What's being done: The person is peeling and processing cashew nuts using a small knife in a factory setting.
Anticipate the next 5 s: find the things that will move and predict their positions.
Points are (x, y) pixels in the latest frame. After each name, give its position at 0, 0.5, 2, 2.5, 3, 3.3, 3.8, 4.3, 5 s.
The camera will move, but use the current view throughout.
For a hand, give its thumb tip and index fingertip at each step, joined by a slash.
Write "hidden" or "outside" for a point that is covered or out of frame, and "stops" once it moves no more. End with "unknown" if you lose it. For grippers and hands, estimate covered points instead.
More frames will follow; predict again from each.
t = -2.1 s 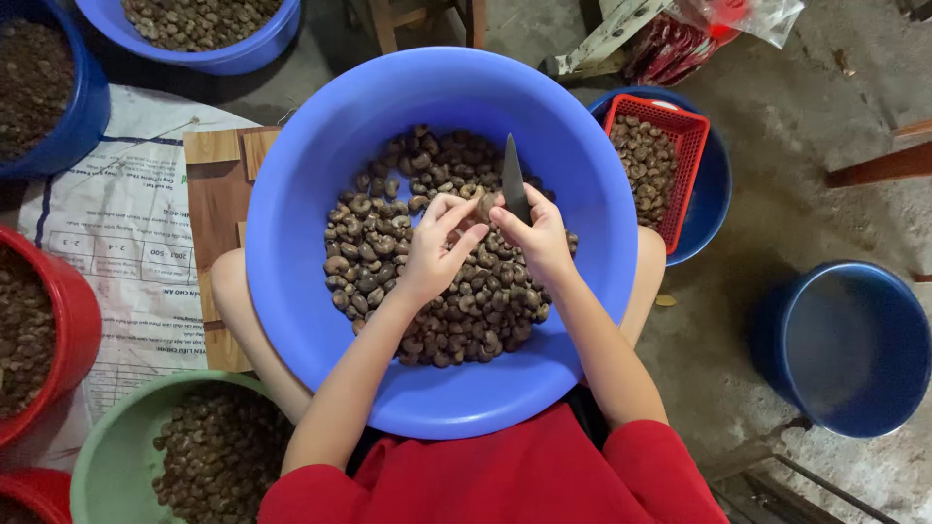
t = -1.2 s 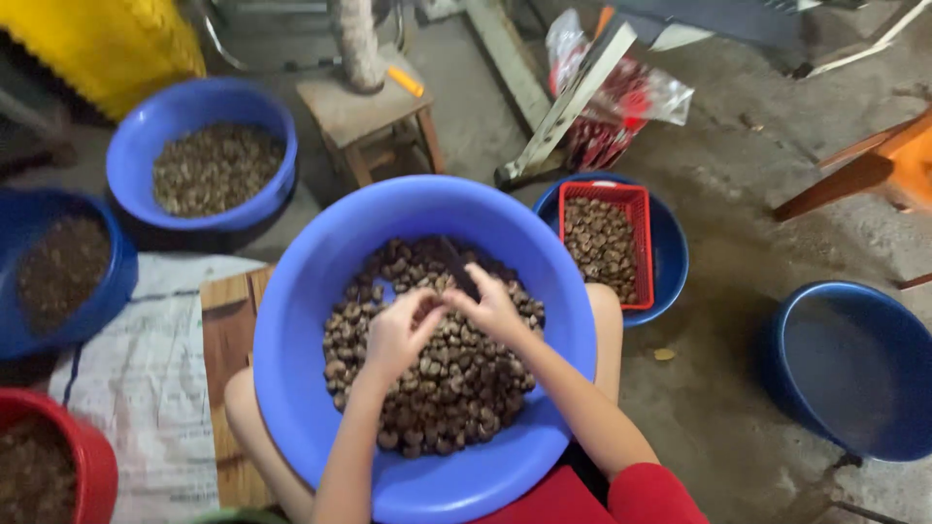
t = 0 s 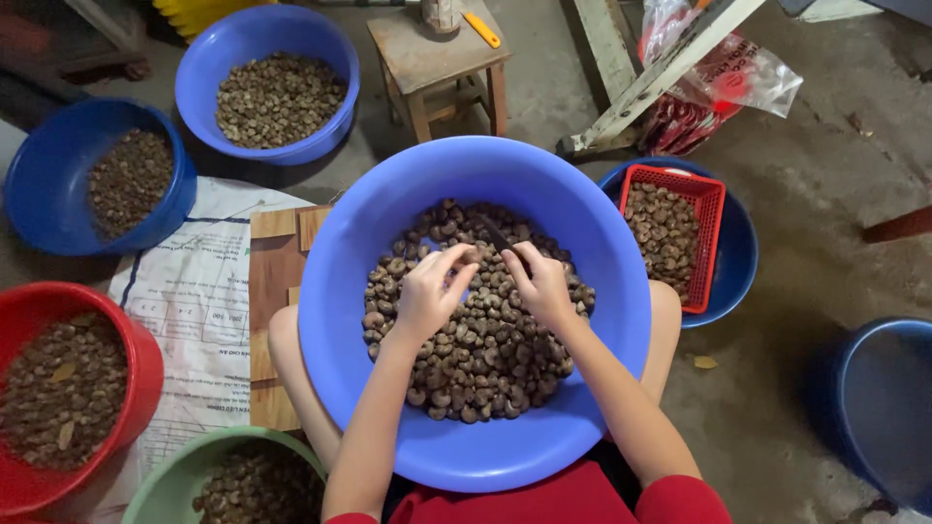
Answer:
small dark knife: (504, 245) hidden hidden (556, 199) (484, 244) (487, 245) (492, 247) (497, 249) (489, 251)
brown cashew nut: hidden hidden hidden hidden (458, 240) (464, 254) (471, 256) (472, 268) (455, 262)
left hand: (474, 267)/(473, 250) (479, 269)/(481, 266) (538, 498)/(519, 443) (446, 276)/(439, 264) (454, 250)/(453, 241) (454, 261)/(466, 259) (457, 266)/(465, 271) (472, 283)/(474, 264) (458, 274)/(455, 255)
right hand: (508, 257)/(506, 260) (499, 265)/(503, 262) (717, 330)/(701, 336) (548, 209)/(544, 216) (491, 253)/(494, 250) (485, 269)/(488, 260) (495, 267)/(498, 265) (479, 271)/(485, 262) (495, 260)/(495, 270)

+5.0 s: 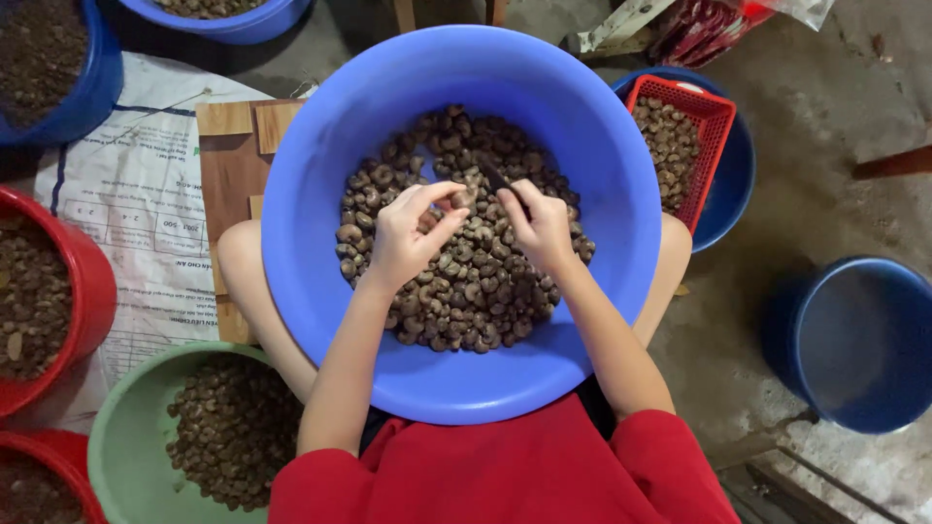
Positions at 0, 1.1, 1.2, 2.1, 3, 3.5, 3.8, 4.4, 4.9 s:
small dark knife: (498, 180) (517, 172) (612, 155) (486, 200) (504, 189) (513, 183) (505, 193) (518, 185) (507, 204)
brown cashew nut: (463, 196) (486, 213) hidden hidden hidden hidden hidden hidden hidden
brown cashew nut: hidden hidden hidden (462, 210) (456, 181) (490, 224) (485, 217) stops
left hand: (466, 211)/(463, 188) (491, 228)/(491, 213) (476, 222)/(465, 203) (469, 209)/(449, 183) (452, 194)/(451, 176) (494, 236)/(484, 216) (479, 227)/(489, 231) (483, 225)/(479, 206) (486, 226)/(490, 203)
right hand: (505, 192)/(502, 203) (497, 200)/(502, 195) (584, 160)/(581, 165) (462, 227)/(474, 201) (502, 208)/(499, 204) (503, 207)/(502, 204) (499, 206)/(499, 193) (509, 207)/(507, 198) (486, 227)/(495, 219)

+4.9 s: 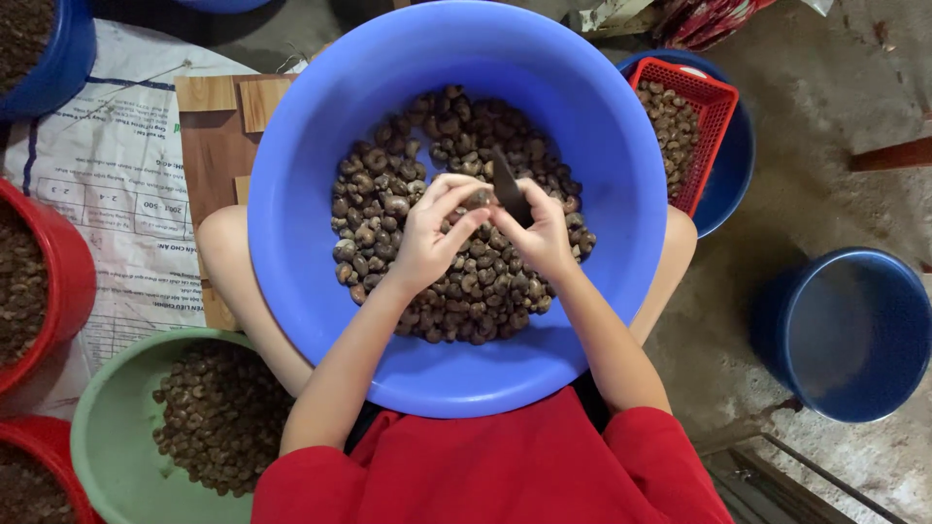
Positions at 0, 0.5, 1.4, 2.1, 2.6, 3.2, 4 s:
small dark knife: (508, 188) (489, 175) (655, 138) (643, 117) (614, 123) (546, 155) hidden
large periwinkle basin of cashews: (456, 208) (456, 208) (470, 229) (479, 220) (463, 223) stops
brown cashew nut: hidden hidden hidden hidden hidden (512, 189) (467, 175)
left hand: (487, 211)/(492, 187) (479, 217)/(482, 206) (561, 236)/(579, 218) (515, 231)/(504, 223) (510, 143)/(500, 144) (513, 207)/(512, 180) (466, 189)/(477, 189)
right hand: (486, 211)/(495, 203) (498, 185)/(497, 182) (632, 134)/(647, 134) (626, 125)/(632, 128) (606, 132)/(611, 134) (523, 181)/(525, 174) (506, 205)/(504, 198)

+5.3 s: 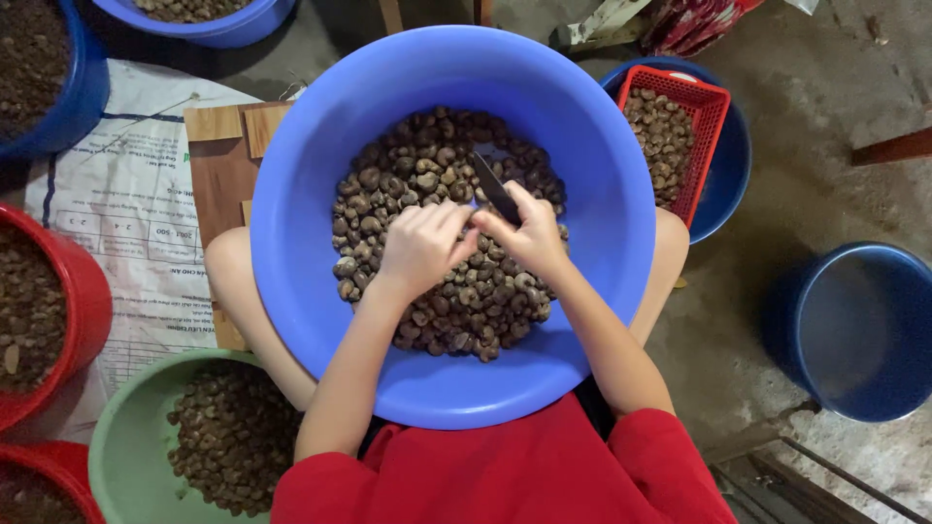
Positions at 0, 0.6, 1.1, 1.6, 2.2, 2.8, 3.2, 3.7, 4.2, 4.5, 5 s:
small dark knife: (495, 191) (476, 200) (506, 193) (481, 208) (499, 202) (645, 154) (680, 130) (685, 131) (671, 133) (666, 129) (657, 126)
large periwinkle basin of cashews: (453, 226) (453, 226) (453, 226) (453, 226) (453, 226) (453, 226) (453, 226) (458, 212) (479, 227) stops
brown cashew nut: hidden (448, 194) (461, 213) (460, 203) (476, 231) hidden hidden hidden hidden hidden hidden
left hand: (476, 226)/(467, 210) (445, 203)/(448, 188) (465, 220)/(463, 209) (458, 211)/(465, 204) (471, 240)/(478, 234) (460, 208)/(440, 182) (489, 270)/(459, 233) (517, 290)/(548, 287) (460, 313)/(495, 286) (496, 275)/(521, 262) (433, 211)/(435, 190)
right hand: (472, 215)/(485, 212) (485, 211)/(493, 212) (486, 217)/(492, 203) (488, 213)/(489, 213) (503, 207)/(505, 204) (592, 163)/(625, 148) (659, 139)/(655, 126) (663, 130)/(659, 126) (643, 130)/(641, 144) (643, 127)/(638, 141) (635, 134)/(632, 139)

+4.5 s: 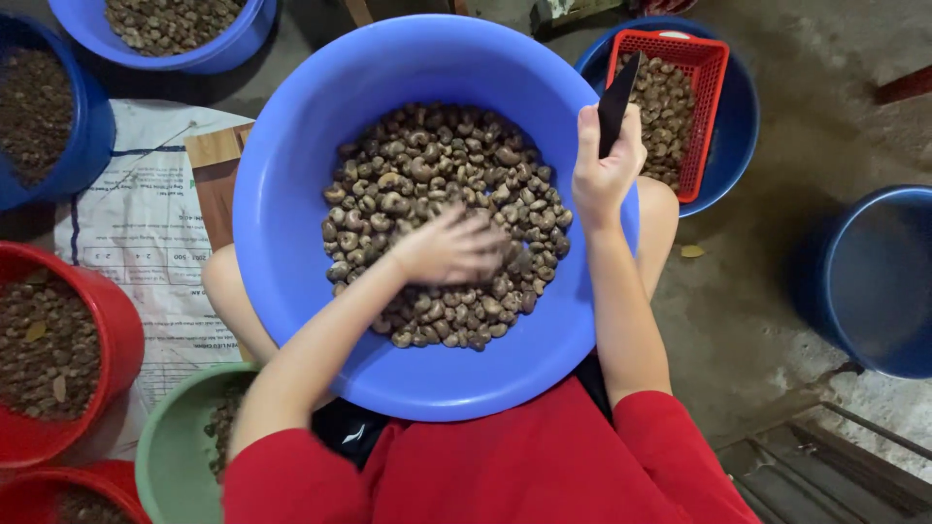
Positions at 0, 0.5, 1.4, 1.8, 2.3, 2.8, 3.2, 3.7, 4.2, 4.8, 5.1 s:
small dark knife: (613, 105) (602, 103) (444, 212) (462, 204) (470, 186) (460, 193) (463, 190) (467, 186) (471, 182) (457, 205) (472, 186)
large periwinkle basin of cashews: (435, 218) (435, 220) (433, 243) stops
brown cashew nut: hidden hidden hidden hidden (439, 209) (429, 191) (416, 185) (417, 186) (448, 215) (422, 191) (442, 223)
left hand: (483, 270)/(506, 255) (401, 211)/(407, 191) (98, 278)/(113, 256) (458, 224)/(454, 213) (430, 215)/(451, 220) (433, 211)/(435, 190) (417, 202)/(428, 192) (416, 199)/(431, 198) (450, 230)/(441, 202) (419, 206)/(410, 184) (448, 235)/(447, 216)
right hand: (589, 105)/(589, 120) (581, 113)/(580, 119) (456, 235)/(466, 220) (450, 226)/(453, 205) (454, 207)/(457, 197) (465, 207)/(462, 196) (478, 193)/(478, 192) (478, 188)/(478, 195) (455, 207)/(461, 210) (463, 205)/(472, 212) (452, 217)/(457, 204)

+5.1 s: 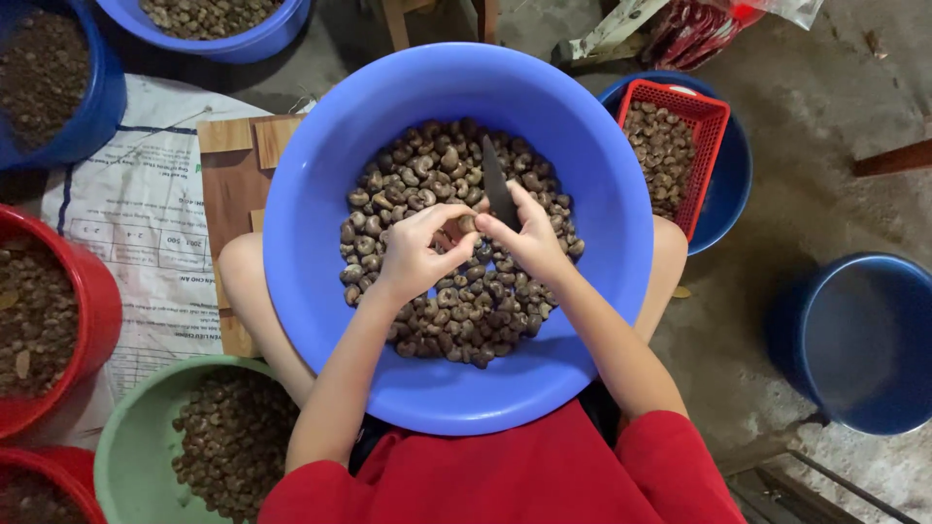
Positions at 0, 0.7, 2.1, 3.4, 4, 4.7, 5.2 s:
small dark knife: (498, 189) (490, 185) (526, 171) (516, 189) (525, 179) (498, 209) (487, 202)
brown cashew nut: (467, 223) (450, 194) (504, 205) (473, 192) (491, 215) (469, 192) (455, 196)
left hand: (475, 234)/(476, 215) (449, 209)/(458, 197) (500, 211)/(500, 197) (474, 207)/(469, 182) (486, 222)/(485, 201) (471, 203)/(469, 180) (463, 203)/(459, 181)
right hand: (476, 218)/(481, 206) (496, 194)/(501, 198) (507, 195)/(512, 183) (523, 201)/(525, 202) (520, 197)/(517, 208) (501, 215)/(502, 215) (500, 214)/(509, 218)

